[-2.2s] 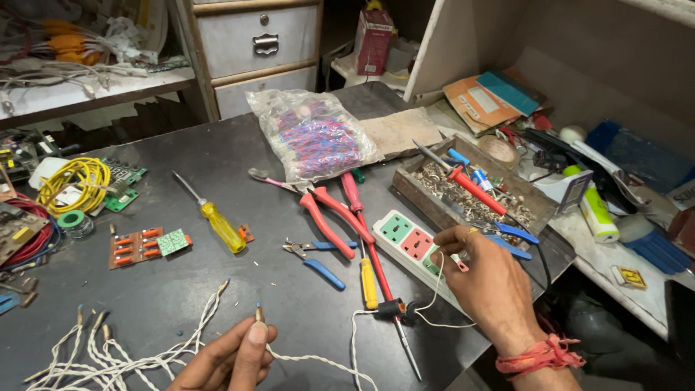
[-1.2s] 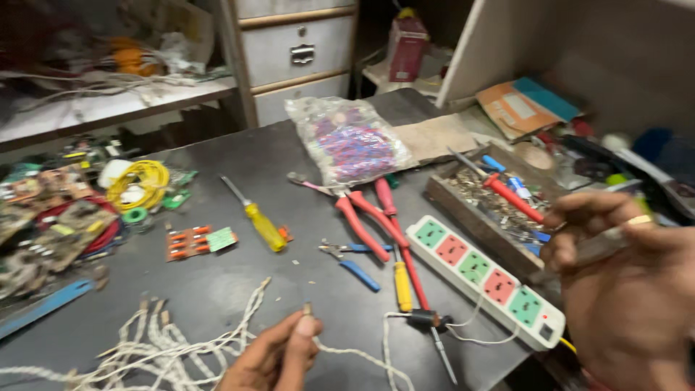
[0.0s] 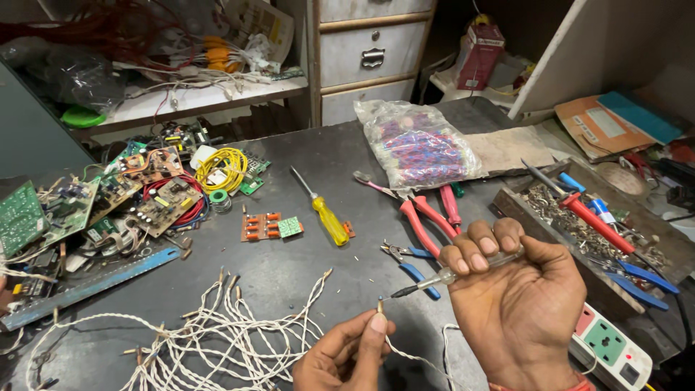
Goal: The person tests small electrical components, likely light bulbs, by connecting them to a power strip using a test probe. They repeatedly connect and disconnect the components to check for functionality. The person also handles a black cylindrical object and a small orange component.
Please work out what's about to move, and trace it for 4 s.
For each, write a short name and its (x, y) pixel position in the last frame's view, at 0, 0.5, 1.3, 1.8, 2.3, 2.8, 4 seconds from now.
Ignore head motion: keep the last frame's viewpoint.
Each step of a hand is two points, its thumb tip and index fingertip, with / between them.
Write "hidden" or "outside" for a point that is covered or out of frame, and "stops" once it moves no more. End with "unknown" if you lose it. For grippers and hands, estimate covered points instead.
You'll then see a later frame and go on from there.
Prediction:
white twisted-wire string of small lights: (380, 308) (380, 309) (389, 309) (390, 305) (389, 305) (373, 313) (369, 317)
clear-handled tester screwdriver: (456, 273) (456, 275) (467, 280) (470, 278) (478, 276) hidden (642, 361)
left hand: (378, 318)/(377, 314) (379, 319)/(375, 310) (390, 318)/(386, 310) (391, 315)/(387, 309) (389, 318)/(384, 308) (373, 326)/(369, 321) (369, 324)/(361, 326)
right hand: (528, 236)/(516, 250) (527, 239)/(517, 254) (541, 247)/(528, 262) (541, 246)/(530, 259) (562, 241)/(545, 254) (614, 325)/(636, 335) (594, 356)/(607, 359)

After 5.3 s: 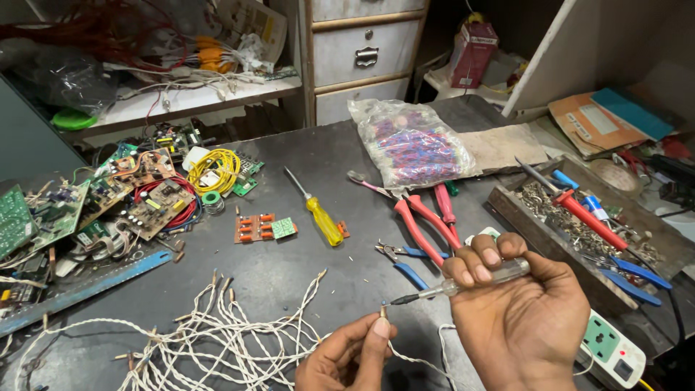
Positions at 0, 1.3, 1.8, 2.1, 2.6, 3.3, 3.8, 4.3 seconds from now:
right hand: (538, 248)/(516, 253) (542, 257)/(524, 258) (543, 261)/(523, 260) (546, 260)/(525, 260) (550, 260)/(528, 260) (560, 260)/(534, 259) (563, 263)/(534, 261) (557, 259)/(527, 259)

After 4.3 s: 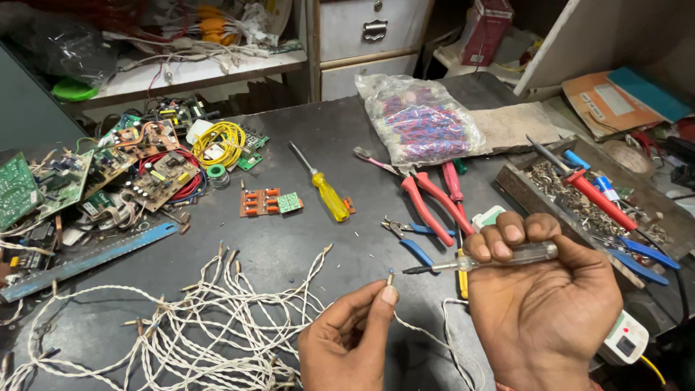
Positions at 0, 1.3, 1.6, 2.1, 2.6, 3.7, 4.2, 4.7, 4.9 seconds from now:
white twisted-wire string of small lights: (390, 280) (387, 283) (388, 283) (384, 286) stops
clear-handled tester screwdriver: (479, 261) (477, 262) (478, 263) (529, 259) (660, 324) (634, 294) (635, 296) (632, 292) (630, 292)
left hand: (389, 292)/(384, 280) (387, 296)/(382, 280) (387, 293)/(382, 281) (382, 297)/(377, 283) (381, 295)/(376, 286) (378, 294)/(373, 291) stops
right hand: (572, 232)/(540, 233) (569, 232)/(538, 235) (571, 234)/(541, 238) (642, 227)/(600, 236) (590, 309)/(606, 308) (581, 277)/(583, 280) (585, 283)/(590, 283) (579, 277)/(583, 276) (578, 276)/(573, 268)

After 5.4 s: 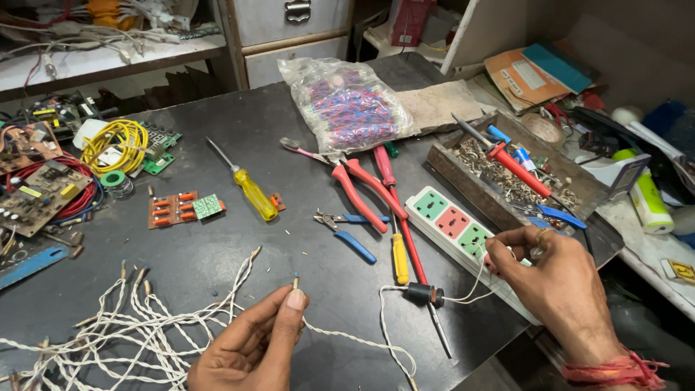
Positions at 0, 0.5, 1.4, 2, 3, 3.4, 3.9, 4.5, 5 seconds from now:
white twisted-wire string of small lights: (296, 283) (298, 284) (298, 285) (297, 284) (297, 286) (298, 286) (300, 287) (332, 302) (337, 303)
clear-handled tester screwdriver: (535, 253) (539, 256) (550, 257) (541, 254) (538, 262) (538, 262) (501, 265) (436, 270) (425, 271)
left hand: (298, 292)/(294, 293) (299, 293)/(295, 293) (300, 294)/(295, 292) (298, 293)/(294, 294) (297, 295)/(295, 295) (298, 293)/(294, 294) (303, 297)/(298, 291) (329, 311)/(328, 302) (334, 314)/(332, 304)
right hand: (494, 247)/(502, 249) (490, 250)/(498, 253) (505, 245)/(504, 247) (500, 248)/(505, 247) (486, 258)/(494, 253) (491, 265)/(496, 256) (553, 231)/(538, 225) (523, 227)/(501, 233) (504, 230)/(481, 235)

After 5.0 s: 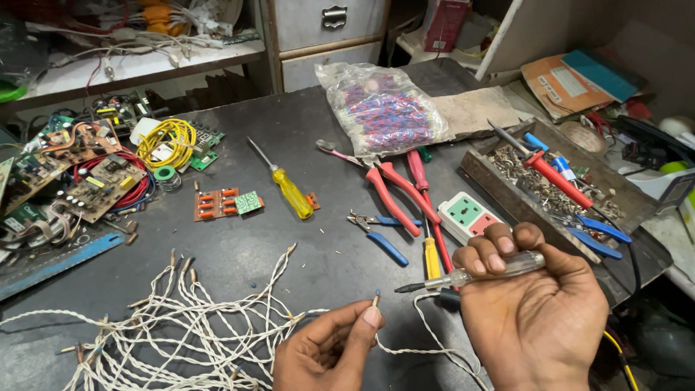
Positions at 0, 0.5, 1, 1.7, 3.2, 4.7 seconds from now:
white twisted-wire string of small lights: (376, 302) (377, 302) (377, 302) (377, 300) (375, 296) (353, 286)
left hand: (373, 312)/(370, 303) (376, 312)/(372, 303) (375, 311)/(372, 304) (373, 309)/(374, 303) (374, 308)/(375, 304) (352, 298)/(355, 299)
right hand: (556, 238)/(532, 242) (551, 243)/(525, 243) (551, 242)/(523, 241) (542, 242)/(521, 240) (537, 242)/(521, 241) (551, 284)/(550, 279)

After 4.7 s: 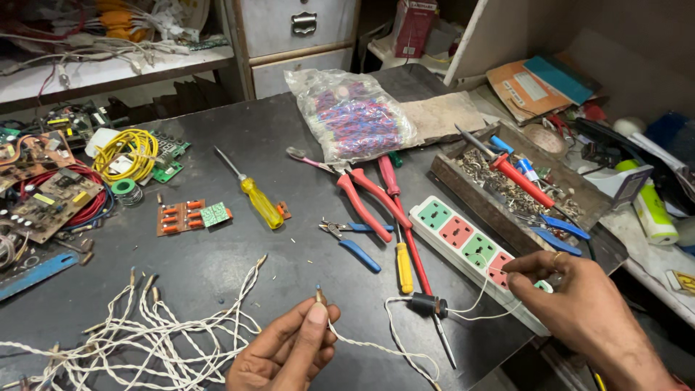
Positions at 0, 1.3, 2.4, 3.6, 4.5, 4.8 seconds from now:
white twisted-wire string of small lights: (319, 298) (321, 298) (320, 298) (343, 305) stops
clear-handled tester screwdriver: hidden hidden hidden (466, 284) (432, 282) (431, 283)
left hand: (317, 310)/(322, 310) (319, 309)/(324, 309) (317, 309)/(322, 309) (338, 319)/(340, 310) (343, 318)/(348, 312) (343, 317)/(347, 311)
right hand: (512, 282)/(512, 278) (487, 272)/(501, 271) (489, 269)/(501, 273) (575, 256)/(527, 246) (514, 248)/(490, 243) (513, 251)/(488, 245)

